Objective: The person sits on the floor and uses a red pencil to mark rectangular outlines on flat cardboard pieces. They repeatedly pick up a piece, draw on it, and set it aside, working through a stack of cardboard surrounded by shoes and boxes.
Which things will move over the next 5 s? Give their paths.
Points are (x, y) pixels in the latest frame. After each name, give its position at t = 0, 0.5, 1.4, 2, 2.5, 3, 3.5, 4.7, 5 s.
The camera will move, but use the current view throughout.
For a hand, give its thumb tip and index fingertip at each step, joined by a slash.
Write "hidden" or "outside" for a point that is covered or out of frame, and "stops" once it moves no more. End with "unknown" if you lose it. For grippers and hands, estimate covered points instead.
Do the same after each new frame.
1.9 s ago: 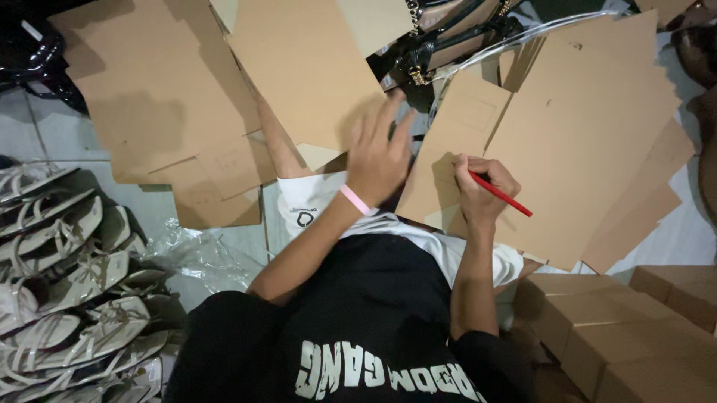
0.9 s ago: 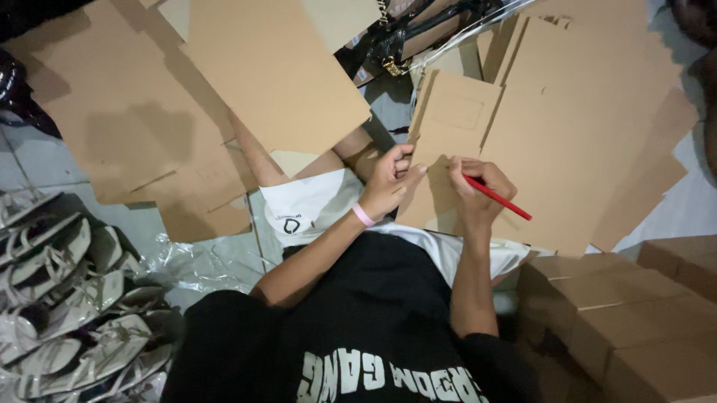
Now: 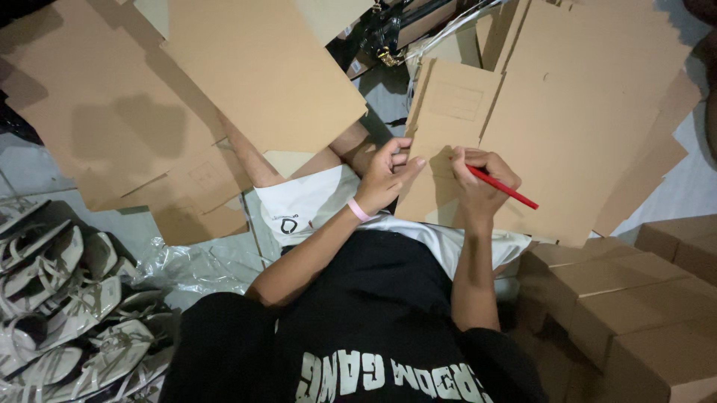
red pencil: (502, 188) (517, 188) (503, 186) (509, 186) (508, 186) (541, 148) (525, 125) stops
left hand: (421, 161)/(418, 145) (421, 160)/(417, 145) (420, 161)/(417, 146) (420, 161)/(417, 147) (417, 160)/(415, 148) (418, 165)/(412, 160) stops
right hand: (462, 147)/(464, 161) (467, 149)/(470, 167) (456, 155)/(460, 168) (460, 153)/(464, 168) (457, 153)/(464, 169) (490, 111)/(495, 129) (474, 93)/(477, 109) (473, 100)/(479, 118) (471, 104)/(479, 121)

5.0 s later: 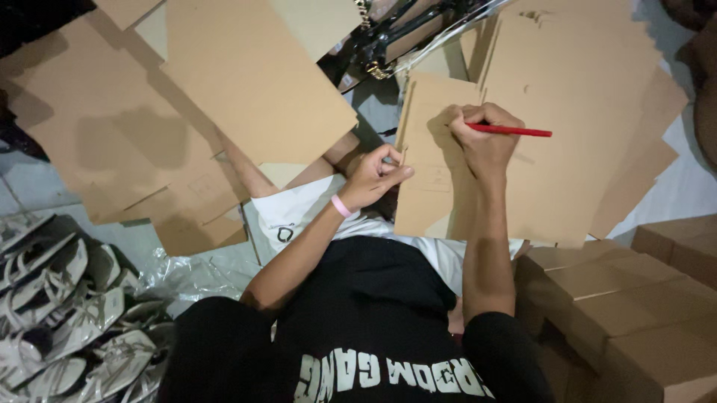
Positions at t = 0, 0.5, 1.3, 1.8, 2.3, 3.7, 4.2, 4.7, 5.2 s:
red pencil: (509, 131) (503, 124) (510, 127) (503, 125) (558, 170) (605, 217) (506, 218) (500, 206) (531, 194)
flat brown cardboard box blank: (527, 134) (538, 133) (543, 138) (535, 132) (552, 132) (555, 119) (6, 251) (83, 218) (59, 208)
creased cardboard box blank with pale flap: (258, 69) (258, 69) (258, 69) (258, 69) (258, 69) (258, 69) (258, 69) (258, 69) (188, 25)
left hand: (409, 170)/(402, 167) (408, 168)/(400, 164) (407, 168)/(399, 162) (403, 165)/(394, 160) (420, 174)/(422, 143) (347, 111)/(340, 100) (41, 358)/(43, 362) (185, 286)/(175, 289) (265, 132)/(252, 96)
right hand: (456, 110)/(466, 126) (460, 105)/(469, 122) (463, 106)/(471, 121) (461, 106)/(471, 115) (534, 124)/(530, 135) (661, 198)/(634, 154) (514, 177)/(502, 162) (510, 166)/(495, 158) (568, 161)/(541, 151)

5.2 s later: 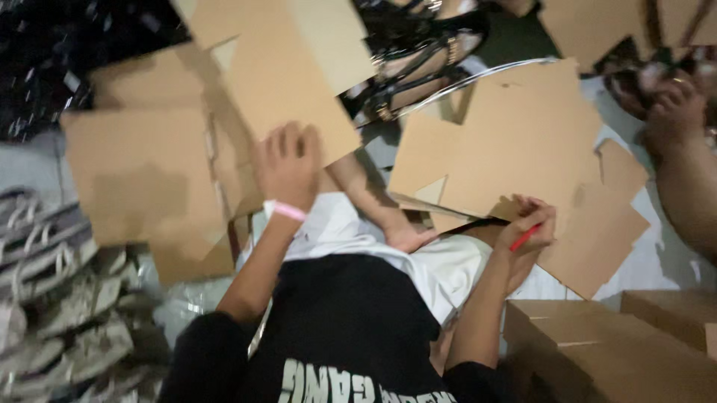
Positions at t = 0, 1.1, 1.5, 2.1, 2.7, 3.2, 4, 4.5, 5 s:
red pencil: (525, 236) (526, 250) (520, 245) (540, 217) (579, 186) (598, 58) (594, 275) (565, 257) (593, 275)
flat brown cardboard box blank: (143, 185) (150, 195) (149, 192) (149, 182) (194, 192) stops
creased cardboard box blank with pale flap: (286, 67) hidden hidden (657, 10) (657, 10) outside (697, 177) (703, 175) (686, 151)
left hand: (311, 156)/(309, 126) (218, 263)/(224, 264) (199, 263)/(161, 294) (202, 222)/(181, 230) (259, 180)/(221, 160) (400, 140)/(382, 119) (425, 74)/(421, 66) outside outside
right hand: (553, 207)/(531, 201) (527, 219)/(521, 217) (529, 222)/(522, 218) (546, 200)/(564, 202) (590, 167)/(624, 163) (618, 55)/(646, 44) (623, 242)/(629, 231) (604, 237)/(599, 233) (622, 244)/(618, 237)

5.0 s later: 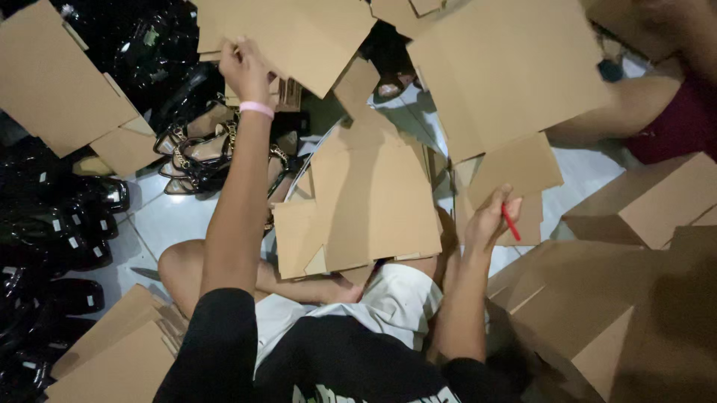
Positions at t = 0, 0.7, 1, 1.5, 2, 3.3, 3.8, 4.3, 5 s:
red pencil: (510, 222) (423, 246) (413, 250) (410, 244) (409, 248) (621, 271) (508, 206) (442, 179) (511, 232)
creased cardboard box blank with pale flap: (510, 84) (440, 139) (440, 142) (440, 136) (435, 143) (504, 160) (420, 225) (375, 235) (365, 68)
flat brown cardboard box blank: (308, 39) (293, 75) (301, 89) (312, 64) (307, 35) (214, 83) (315, 152) (368, 169) (368, 169)
left hand: (243, 38)/(251, 48) (231, 62)/(230, 63) (244, 69)/(238, 68) (311, 108)/(301, 108) (334, 110)/(333, 95) (254, 118)/(259, 104) (310, 159)/(315, 148) (321, 197)/(336, 203) (314, 112)/(304, 97)
right hand: (508, 184)/(506, 180) (431, 228)/(425, 209) (415, 226)/(416, 220) (412, 221)/(413, 216) (417, 222)/(418, 218) (584, 235)/(593, 229) (492, 197)/(494, 189) (446, 169)/(442, 156) (518, 216)/(515, 213)

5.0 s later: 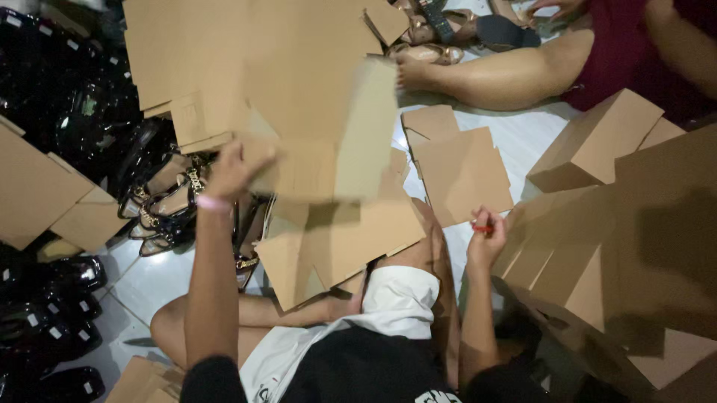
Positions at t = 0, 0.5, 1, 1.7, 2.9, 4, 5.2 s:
red pencil: (483, 229) (466, 248) (410, 267) (369, 261) (366, 267) (363, 266) (367, 271)
creased cardboard box blank with pale flap: (314, 106) (377, 101) stops
flat brown cardboard box blank: (350, 229) (350, 229) (266, 296) (166, 392) (185, 371) (200, 353) (198, 351)
left hand: (273, 158)/(261, 145) (275, 188)/(260, 183) (333, 295)/(310, 285) (329, 305)/(314, 292) (333, 306)/(318, 293) (335, 302)/(325, 290) (335, 303)/(324, 291)
right hand: (484, 214)/(482, 211) (472, 235)/(446, 223) (376, 269)/(374, 261) (332, 269)/(343, 271) (329, 267)/(341, 273) (329, 267)/(340, 273) (332, 272)/(342, 278)

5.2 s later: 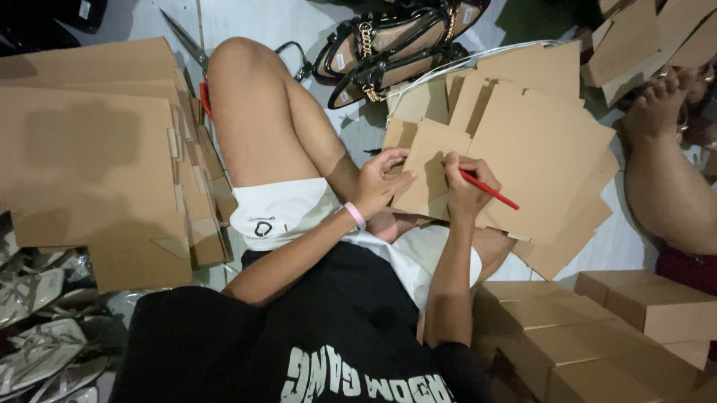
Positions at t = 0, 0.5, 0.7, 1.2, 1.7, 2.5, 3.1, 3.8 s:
red pencil: (487, 189) (484, 189) (485, 190) (490, 189) (494, 189) (494, 186) (515, 193) (545, 237)
flat brown cardboard box blank: (521, 160) (521, 161) (522, 163) (525, 163) (526, 163) (521, 161) (523, 164) (564, 161)
left hand: (414, 177)/(410, 155) (414, 178)/(410, 155) (414, 178)/(410, 156) (415, 178)/(412, 155) (414, 178)/(410, 154) (416, 177)/(411, 153) (403, 163)/(409, 148) (433, 162)/(436, 156)
right hand: (453, 154)/(454, 168) (449, 155)/(451, 169) (451, 154)/(451, 170) (455, 155)/(456, 170) (458, 155)/(458, 170) (460, 155)/(460, 170) (483, 159)/(485, 176) (523, 212)/(518, 226)

